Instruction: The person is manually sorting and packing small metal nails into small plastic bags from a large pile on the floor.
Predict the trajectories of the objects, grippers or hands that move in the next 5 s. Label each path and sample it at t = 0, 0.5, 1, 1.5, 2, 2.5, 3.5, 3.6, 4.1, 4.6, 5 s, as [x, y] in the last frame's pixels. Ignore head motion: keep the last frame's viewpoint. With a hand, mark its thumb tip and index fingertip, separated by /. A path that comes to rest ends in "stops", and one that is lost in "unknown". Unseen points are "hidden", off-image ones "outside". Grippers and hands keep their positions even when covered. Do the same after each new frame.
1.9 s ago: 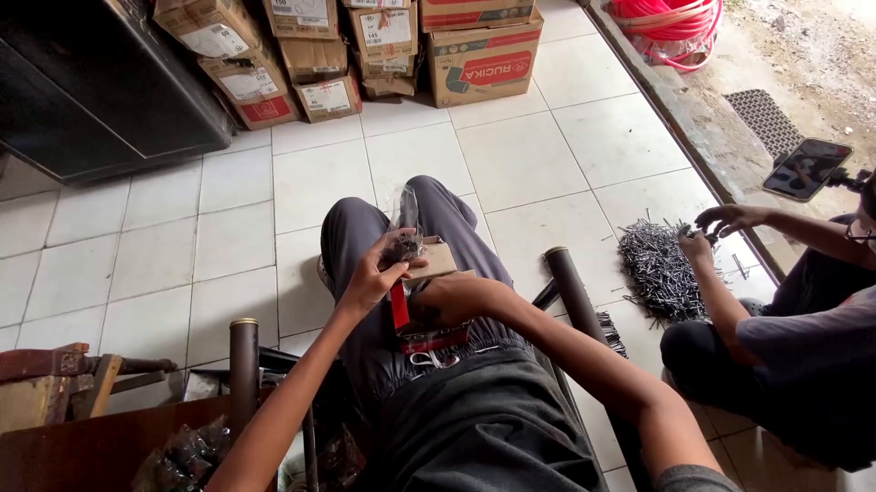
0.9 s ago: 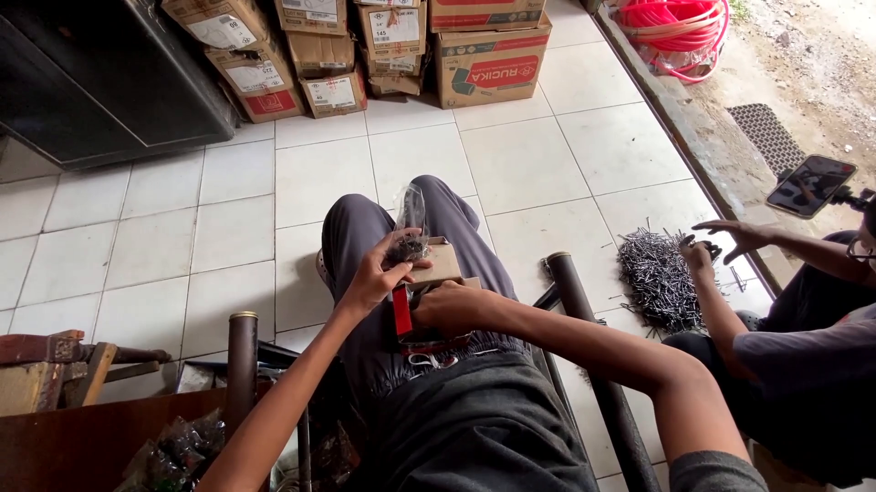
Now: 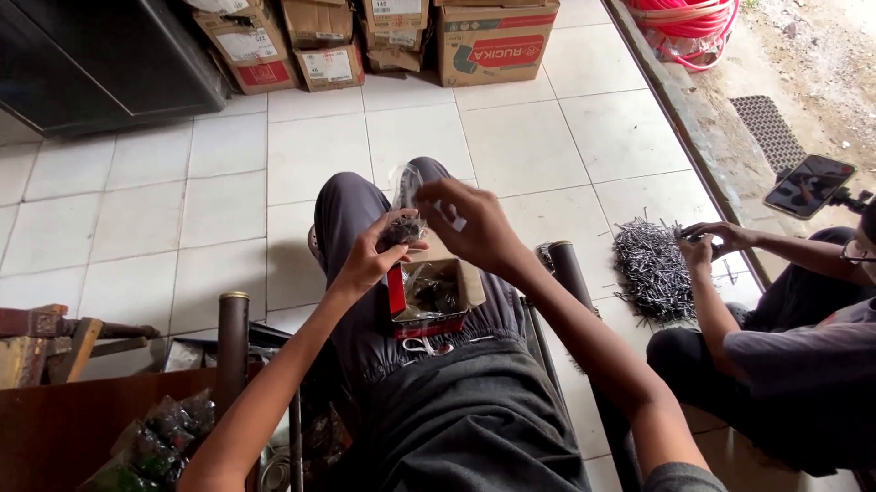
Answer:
clear plastic bag filled with nails: [405, 219] [409, 217] [413, 222] [414, 222] [412, 226] [412, 224] [394, 220] [397, 221] [420, 232] [430, 226] [423, 226]
left hand: [408, 246]/[417, 209] [414, 249]/[425, 213] [419, 252]/[430, 215] [420, 252]/[431, 217] [420, 252]/[432, 216] [415, 252]/[428, 215] [405, 245]/[410, 205] [408, 246]/[412, 205] [426, 261]/[442, 222] [416, 219]/[416, 218] [398, 210]/[407, 210]
right hand: [422, 214]/[414, 202] [423, 294]/[430, 300] [427, 297]/[431, 303] [434, 309]/[443, 312] [443, 308]/[446, 310] [439, 306]/[443, 309] [448, 187]/[436, 165] [454, 198]/[442, 178] [425, 229]/[426, 227] [434, 220]/[435, 221] [439, 223]/[459, 184]

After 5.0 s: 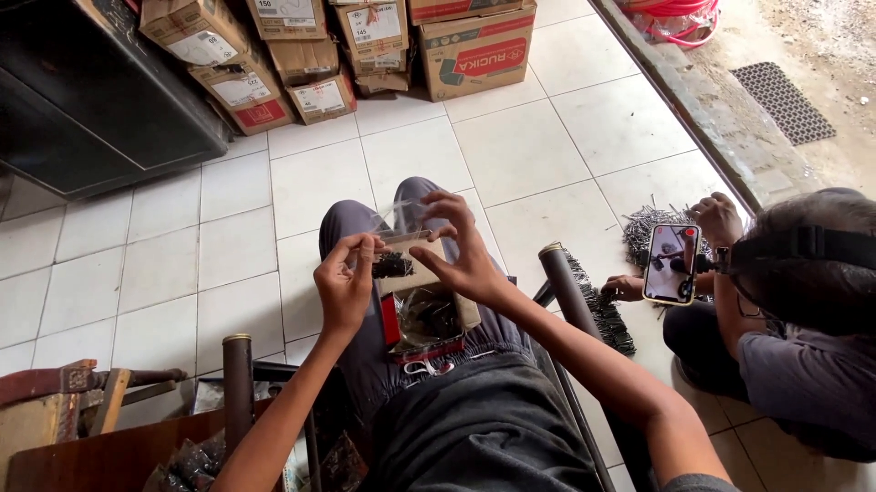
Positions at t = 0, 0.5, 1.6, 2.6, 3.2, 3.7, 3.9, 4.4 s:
clear plastic bag filled with nails: [396, 251] [401, 259] [403, 249] [395, 261] [396, 239] [372, 256] [231, 290] outside
left hand: [369, 239]/[380, 237] [384, 246]/[388, 238] [387, 245]/[393, 246] [376, 247]/[380, 260] [404, 252]/[391, 230] [366, 270]/[358, 246] [220, 298]/[211, 280] outside
right hand: [409, 247]/[424, 207] [409, 253]/[408, 251] [396, 246]/[398, 244] [405, 261]/[406, 248] [406, 246]/[402, 218] [404, 251]/[391, 234] [413, 271]/[392, 244] [391, 314]/[372, 294]

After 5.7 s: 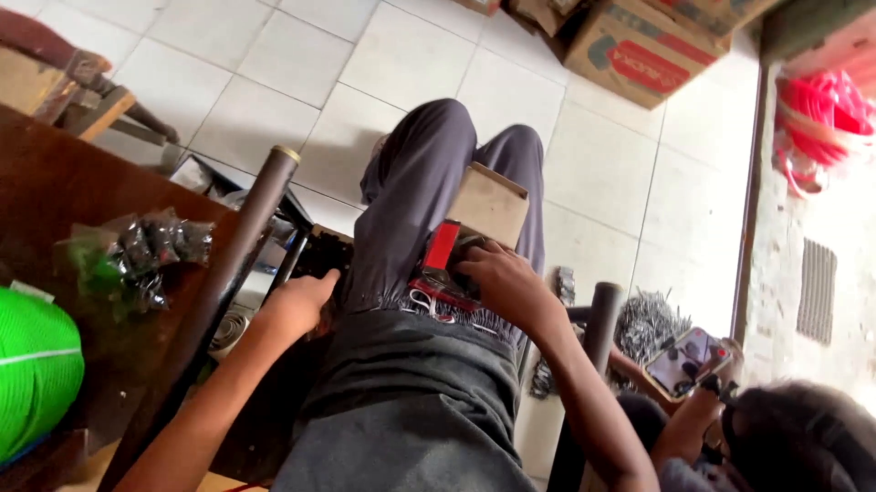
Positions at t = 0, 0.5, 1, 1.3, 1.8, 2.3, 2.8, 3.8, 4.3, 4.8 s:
clear plastic bag: hidden hidden hidden hidden hidden hidden hidden [476, 264] [487, 270] [504, 268]
left hand: [312, 304]/[332, 272] [436, 264]/[452, 277] [450, 239]/[456, 257] [468, 227]/[473, 242] [379, 236]/[393, 243] [280, 335]/[307, 282] [310, 310]/[331, 268] [422, 294]/[451, 253] [436, 282]/[468, 245] [449, 288]/[482, 241]
right hand: [482, 281]/[460, 277] [517, 284]/[488, 286] [523, 279]/[498, 280] [513, 288]/[498, 292] [497, 288]/[480, 281] [496, 263]/[484, 281] [492, 275]/[485, 279] [484, 278]/[484, 284] stops

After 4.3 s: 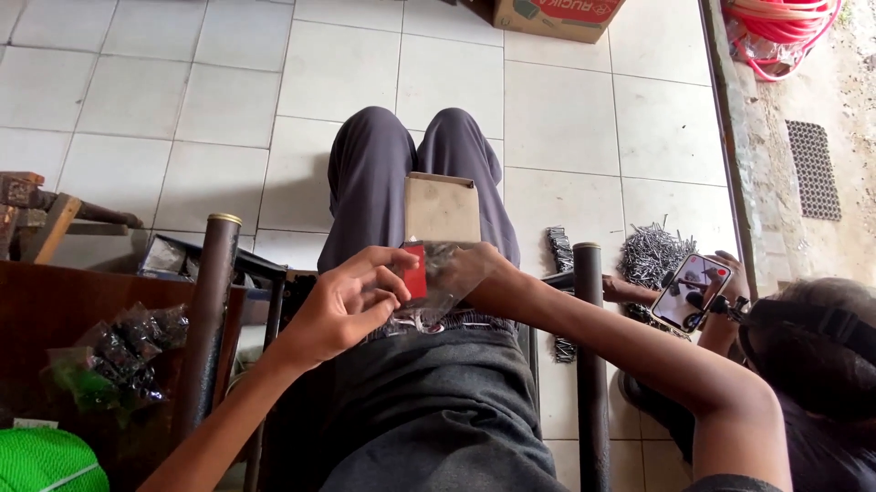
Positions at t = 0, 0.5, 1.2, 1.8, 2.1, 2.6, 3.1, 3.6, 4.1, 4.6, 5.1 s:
clear plastic bag: [438, 280] [446, 278] [439, 256] [443, 265] [446, 266] [435, 264] [432, 269] [383, 234] [379, 212] [356, 203] [378, 220]
left hand: [391, 307]/[411, 261] [398, 314]/[415, 259] [416, 263]/[412, 210] [439, 274]/[449, 249] [446, 284]/[446, 273] [447, 288]/[439, 287] [458, 330]/[441, 333] [419, 263]/[419, 232] [381, 184]/[397, 167] [343, 171]/[370, 161] [379, 195]/[401, 185]
right hand: [455, 280]/[466, 290] [452, 278]/[462, 286] [444, 269]/[445, 290] [453, 281]/[466, 305] [440, 293]/[449, 311] [452, 267]/[448, 270] [466, 260]/[462, 243] [428, 259]/[433, 258] [443, 224]/[457, 219] [441, 282]/[446, 290] [433, 291]/[445, 292]

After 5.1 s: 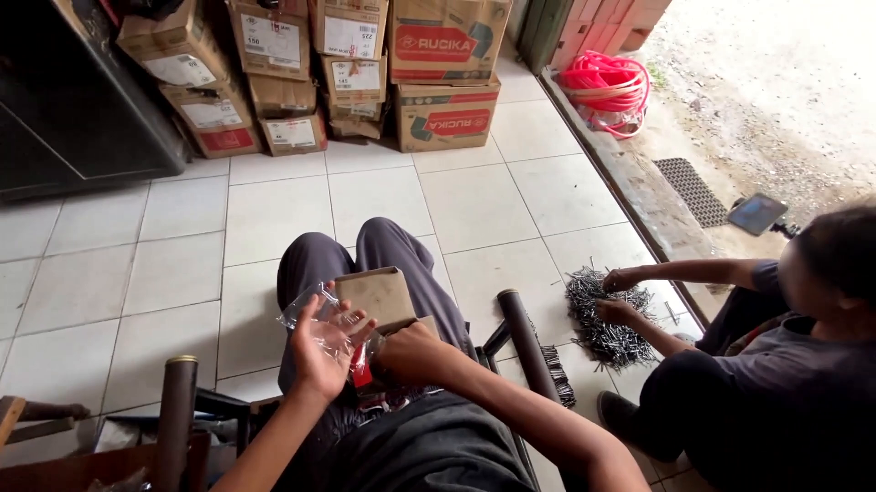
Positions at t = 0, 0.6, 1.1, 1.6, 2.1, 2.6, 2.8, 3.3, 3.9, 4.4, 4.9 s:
clear plastic bag: [319, 318] [325, 317] [327, 316] [327, 316] [323, 317] [323, 320] [322, 319] [321, 316] [308, 314] [311, 303] [324, 321]
small bunch of dark nails: hidden hidden hidden hidden hidden hidden hidden hidden hidden [384, 326] [382, 305]
left hand: [315, 296]/[333, 285] [325, 299]/[338, 288] [328, 293]/[342, 283] [331, 294]/[345, 282] [327, 295]/[341, 285] [329, 296]/[339, 286] [328, 297]/[339, 288] [328, 294]/[338, 285] [309, 291]/[322, 280] [290, 284]/[299, 270] [303, 309]/[303, 292]
right hand: [386, 371]/[397, 369] [395, 373]/[397, 364] [397, 367]/[397, 362] [388, 371]/[389, 365] [393, 368]/[394, 348] [383, 370]/[387, 352] [386, 370]/[388, 350] [388, 374]/[391, 355] [401, 358]/[393, 350] [387, 330]/[381, 321] [381, 318]/[371, 302]

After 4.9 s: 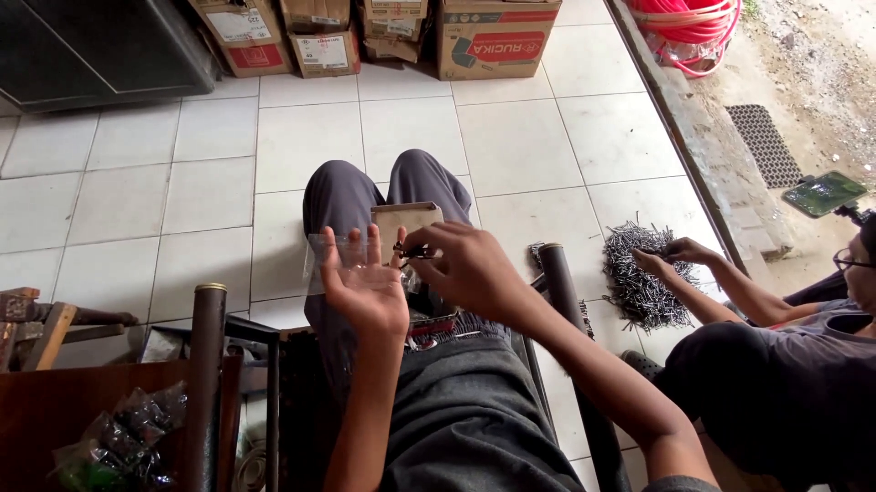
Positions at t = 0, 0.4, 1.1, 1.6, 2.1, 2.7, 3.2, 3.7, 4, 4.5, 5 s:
clear plastic bag: [350, 262] [353, 270] [366, 268] [374, 264] [376, 264] [372, 265] [368, 271] [361, 266] [360, 266] [374, 269] [378, 274]
small bunch of dark nails: [415, 251] [409, 266] [425, 268] [430, 263] [434, 261] [432, 258] [436, 264] [426, 268] [424, 270] [436, 264] [431, 267]
left hand: [328, 248]/[328, 229] [339, 254]/[350, 233] [367, 252]/[369, 226] [402, 246]/[389, 218] [393, 247]/[395, 218] [409, 256]/[393, 220] [384, 264]/[379, 230] [347, 260]/[376, 226] [346, 261]/[377, 225] [364, 260]/[388, 230] [374, 263]/[392, 237]
right hand: [413, 265]/[402, 247] [405, 273]/[393, 261] [425, 276]/[414, 263] [434, 270]/[423, 257] [436, 271]/[427, 255] [435, 268]/[430, 250] [433, 273]/[428, 254] [425, 278]/[423, 254] [420, 284]/[422, 257] [438, 276]/[426, 254] [433, 273]/[427, 262]

